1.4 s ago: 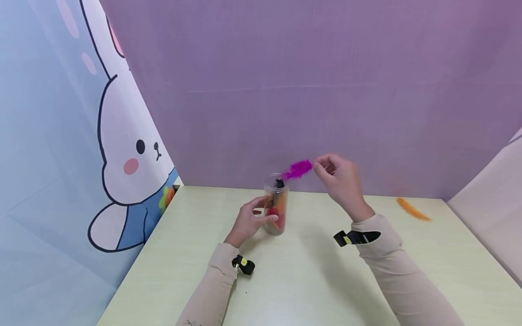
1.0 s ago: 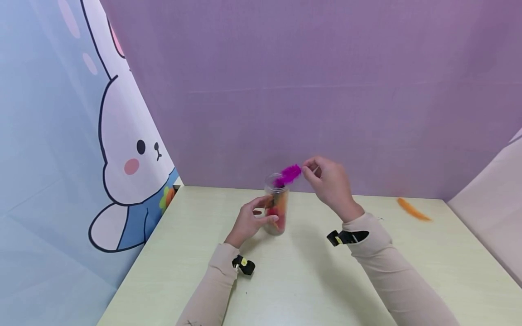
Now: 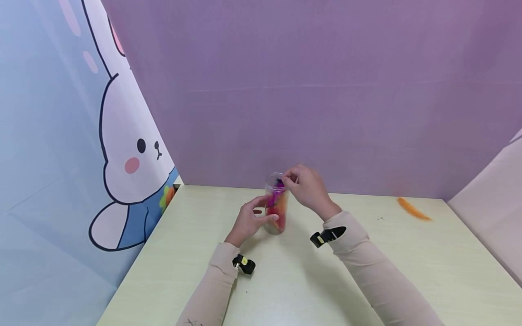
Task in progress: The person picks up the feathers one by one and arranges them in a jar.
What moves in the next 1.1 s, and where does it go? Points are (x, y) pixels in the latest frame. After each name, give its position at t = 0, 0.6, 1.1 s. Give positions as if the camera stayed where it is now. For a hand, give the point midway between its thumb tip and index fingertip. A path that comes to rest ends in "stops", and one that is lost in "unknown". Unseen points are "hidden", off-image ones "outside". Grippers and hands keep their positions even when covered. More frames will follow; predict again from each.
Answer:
right hand: (281, 180) (307, 180) (354, 198)

